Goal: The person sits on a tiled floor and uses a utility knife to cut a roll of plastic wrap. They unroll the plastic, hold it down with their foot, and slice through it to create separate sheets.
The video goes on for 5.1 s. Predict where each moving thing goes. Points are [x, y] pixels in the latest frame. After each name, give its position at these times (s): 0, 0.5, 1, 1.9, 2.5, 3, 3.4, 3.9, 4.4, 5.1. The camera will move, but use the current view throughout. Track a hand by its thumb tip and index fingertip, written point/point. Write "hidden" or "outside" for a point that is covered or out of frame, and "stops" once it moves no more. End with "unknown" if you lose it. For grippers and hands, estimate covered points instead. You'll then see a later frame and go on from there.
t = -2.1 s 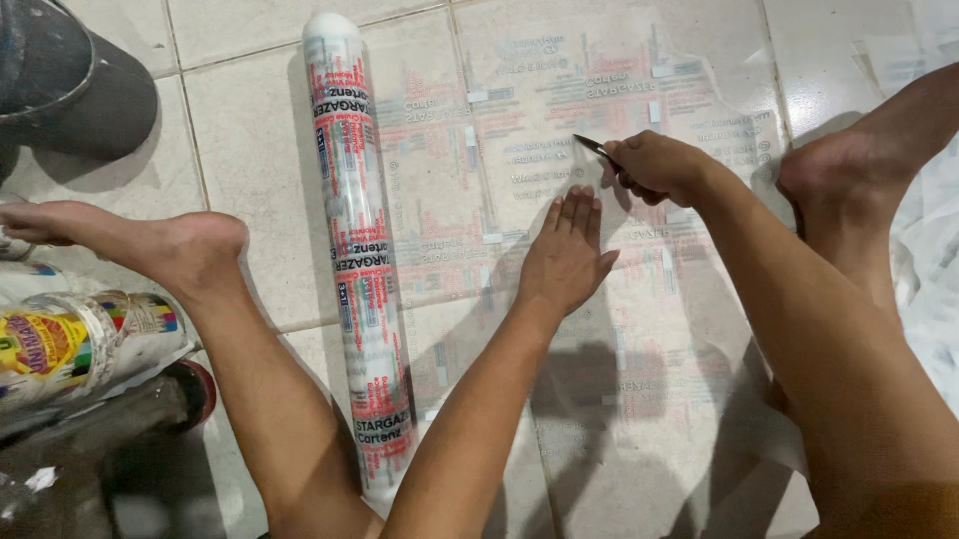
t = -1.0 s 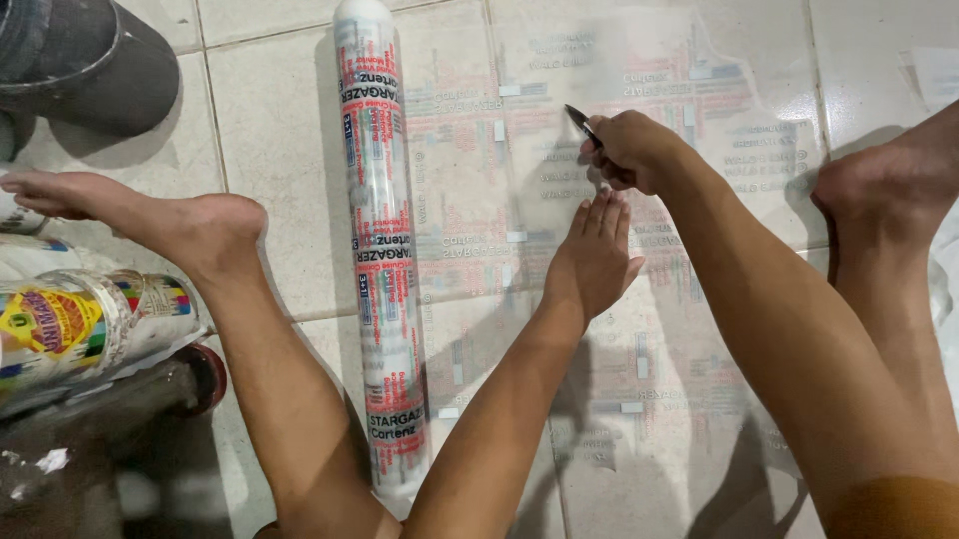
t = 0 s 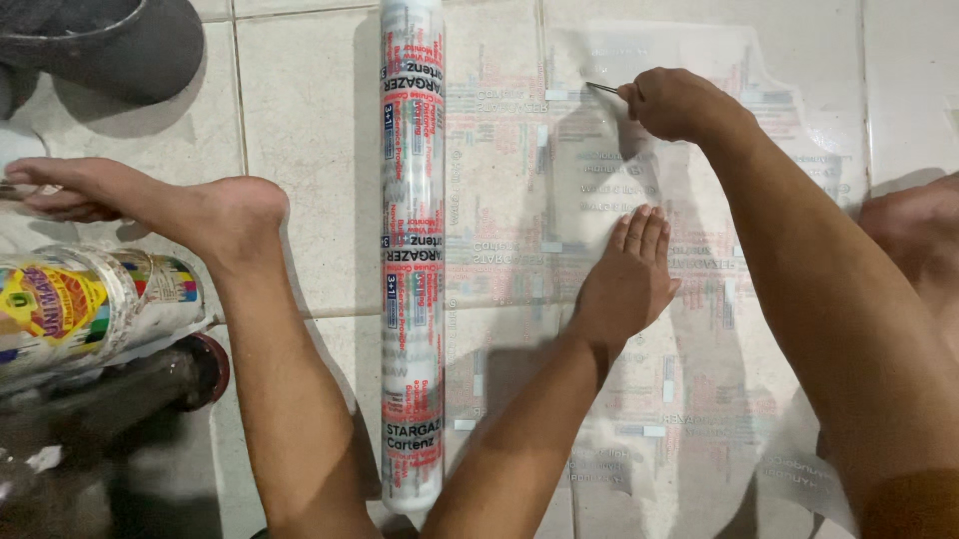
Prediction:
roll of printed plastic film: [412, 252] [412, 252] [412, 252] [412, 252] [412, 252] [413, 249] [414, 232] [416, 249] [418, 218] [419, 258]
small blue-handled snips: [613, 91] [584, 78] outside [895, 260] outside outside [684, 471] [876, 455] [956, 490] outside
cut printed plastic sheet: [719, 277] [719, 277] [719, 277] [710, 246] outside outside outside hidden hidden hidden
left hand: [199, 177]/[21, 163] [98, 151]/[25, 179] [102, 146]/[39, 180] [31, 234]/[48, 266] [123, 187]/[72, 289] [469, 480]/[427, 427] [449, 474]/[413, 420] [496, 493]/[483, 444] [480, 481]/[442, 430] [529, 533]/[526, 482]
right hand: [630, 101]/[638, 135] [598, 81]/[590, 117] outside [881, 271]/[872, 282] outside outside [661, 493]/[671, 495] [830, 461]/[846, 496] [925, 500]/[933, 525] outside

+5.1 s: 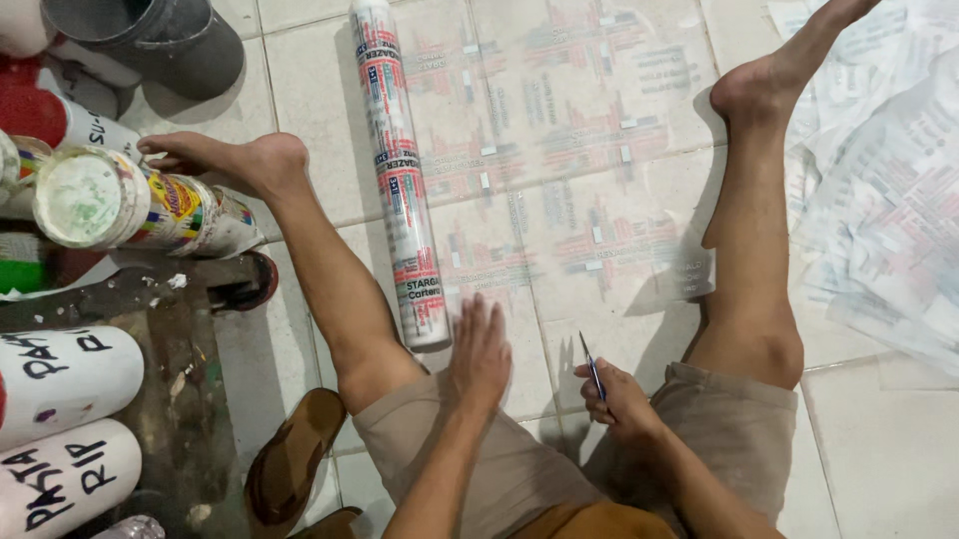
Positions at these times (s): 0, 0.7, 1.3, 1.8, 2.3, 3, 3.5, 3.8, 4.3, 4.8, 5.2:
small blue-handled snips: [593, 370] [571, 337] [566, 312] [553, 255] [541, 193] [525, 116] [517, 62] [502, 5] [696, 97] [701, 98] [726, 26]
cut printed plastic sheet: hidden hidden hidden hidden hidden hidden hidden [602, 148] [602, 148] [616, 123] [638, 91]
left hand: [507, 348]/[500, 311] [555, 349]/[552, 314] [562, 353]/[557, 315] [563, 351]/[557, 316] [561, 347]/[557, 310] [565, 330]/[558, 282] [556, 308]/[553, 274] [558, 331]/[555, 299] [218, 82]/[164, 105] [225, 56]/[178, 133] [236, 40]/[185, 121]
right hand: [602, 367]/[580, 380] [581, 343]/[559, 364] [576, 319]/[558, 341] [563, 262]/[549, 286] [551, 194]/[535, 215] [535, 118]/[522, 137] [530, 66]/[515, 84] [514, 12]/[504, 27] [674, 112]/[676, 129] outside/[883, 38] [721, 48]/[716, 58]

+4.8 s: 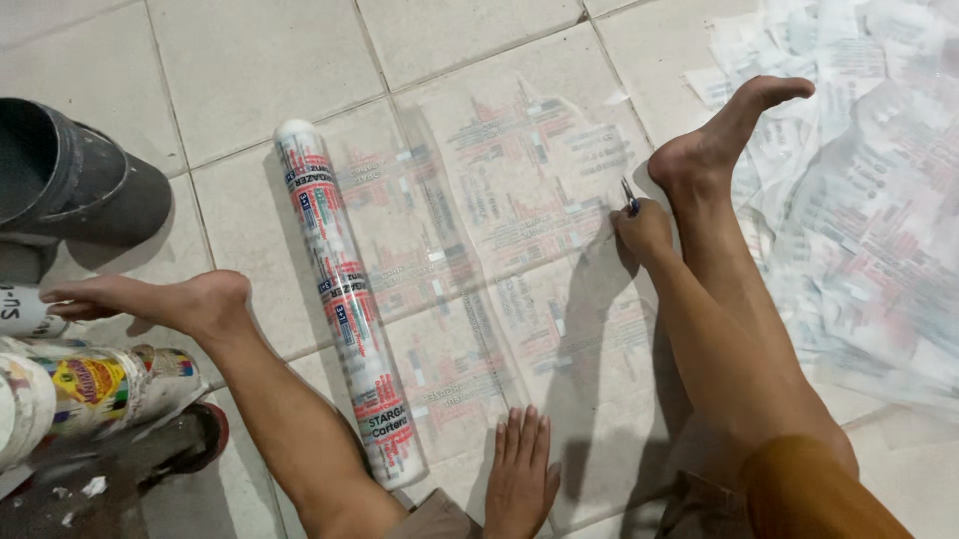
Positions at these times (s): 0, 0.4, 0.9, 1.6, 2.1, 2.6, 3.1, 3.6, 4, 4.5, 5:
roll of printed plastic film: [348, 299] [348, 299] [348, 299] [338, 278] [332, 276] [343, 271] [347, 271] [353, 288] stops
small blue-handled snips: [629, 199] [639, 128] outside [710, 347] [542, 377] [698, 325] [671, 399] [613, 443] [605, 415] [605, 404] [594, 391]
cut printed plastic sheet: [551, 228] [569, 188] [847, 139] [911, 273] [911, 273] hidden hidden hidden hidden hidden hidden
left hand: [101, 252]/[64, 327] [110, 235]/[69, 316] [427, 423]/[366, 407] [444, 445]/[413, 408] [397, 458]/[381, 420] [423, 452]/[402, 413] [402, 457]/[388, 417] [491, 474]/[477, 438] [589, 453]/[580, 408] [594, 452]/[587, 409] [597, 451]/[589, 409]
right hand: [805, 110]/[792, 128] [639, 148]/[637, 157] outside [703, 358]/[692, 357] [537, 403]/[542, 415] [689, 349]/[710, 380] [663, 413]/[669, 395] [618, 455]/[600, 462] [614, 422]/[600, 437] [618, 416]/[606, 436] [606, 402]/[596, 424]

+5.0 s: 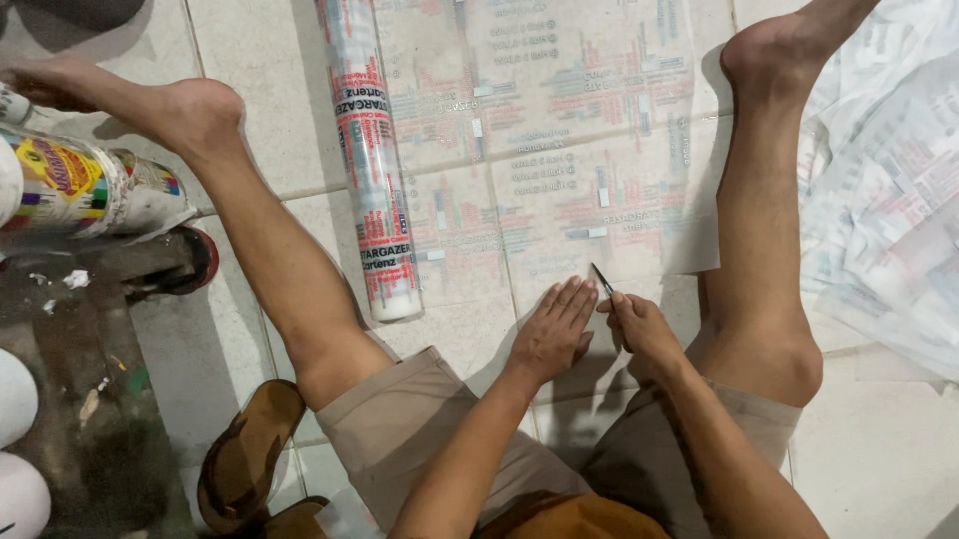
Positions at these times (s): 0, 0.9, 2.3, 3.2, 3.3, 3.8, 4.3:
small blue-handled snips: [607, 287] [567, 250] [508, 201] [502, 190] [499, 184] [497, 166] [496, 157]
left hand: [597, 343]/[598, 303] [596, 339]/[595, 302] [584, 344]/[583, 317] [495, 242]/[492, 203] [494, 243]/[491, 204] [491, 250]/[491, 211] [505, 249]/[504, 222]
right hand: [617, 299]/[601, 319] [577, 258]/[571, 283] [519, 210]/[500, 232] [510, 206]/[489, 224] [505, 200]/[485, 215] [498, 183]/[476, 187] [501, 166]/[481, 162]

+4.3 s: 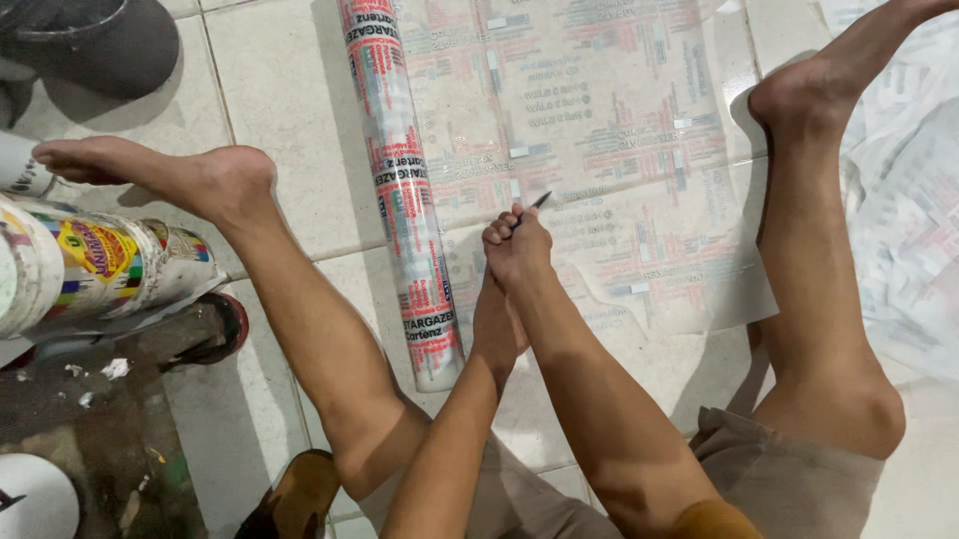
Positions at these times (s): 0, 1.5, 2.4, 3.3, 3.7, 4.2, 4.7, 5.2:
small blue-handled snips: [530, 210] [580, 147] [624, 110] [616, 87] [608, 71] [599, 62] [569, 54] [554, 25]
left hand: [540, 300]/[536, 271] [553, 303]/[544, 257] [598, 252]/[577, 204] [631, 168]/[610, 130] [632, 167]/[609, 130] [634, 170]/[609, 126] [629, 170]/[606, 135] [630, 167]/[610, 125]
right hand: [535, 218]/[517, 216] [588, 160]/[567, 157] [634, 119]/[614, 144] [624, 94]/[623, 126] [626, 74]/[624, 107] [615, 65]/[624, 95] [583, 61]/[582, 94] [568, 28]/[572, 65]

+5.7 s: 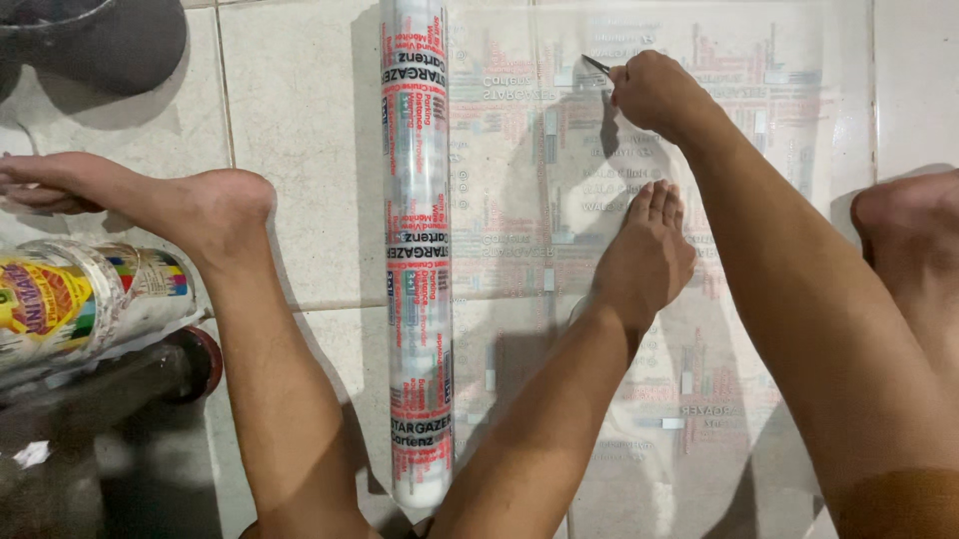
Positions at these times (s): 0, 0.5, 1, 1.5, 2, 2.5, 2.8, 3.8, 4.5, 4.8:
roll of printed plastic film: [418, 246] [418, 246] [418, 246] [418, 246] [418, 246] [416, 264] [416, 236] [431, 265] [420, 292] [420, 292]
small blue-handled snips: [605, 69] [575, 6] [860, 306] [899, 305] outside outside [837, 511] [895, 456] [671, 528] [653, 509]
cut printed plastic sheet: hidden [718, 241] [718, 241] [714, 242] outside outside stops
left hand: [691, 260]/[679, 209] [671, 288]/[663, 247] [621, 340]/[612, 273] outside/[517, 491] [502, 505]/[503, 471] [505, 501]/[494, 455] [459, 487]/[430, 437] [497, 515]/[461, 468] [588, 530]/[592, 501] outside/[624, 496]
right hand: [623, 81]/[624, 117] [596, 28]/[581, 61] [848, 291]/[831, 307] [874, 314]/[871, 331] outside outside [822, 524]/[788, 494] [875, 482]/[886, 481] outside/[646, 537] [667, 519]/[634, 526]

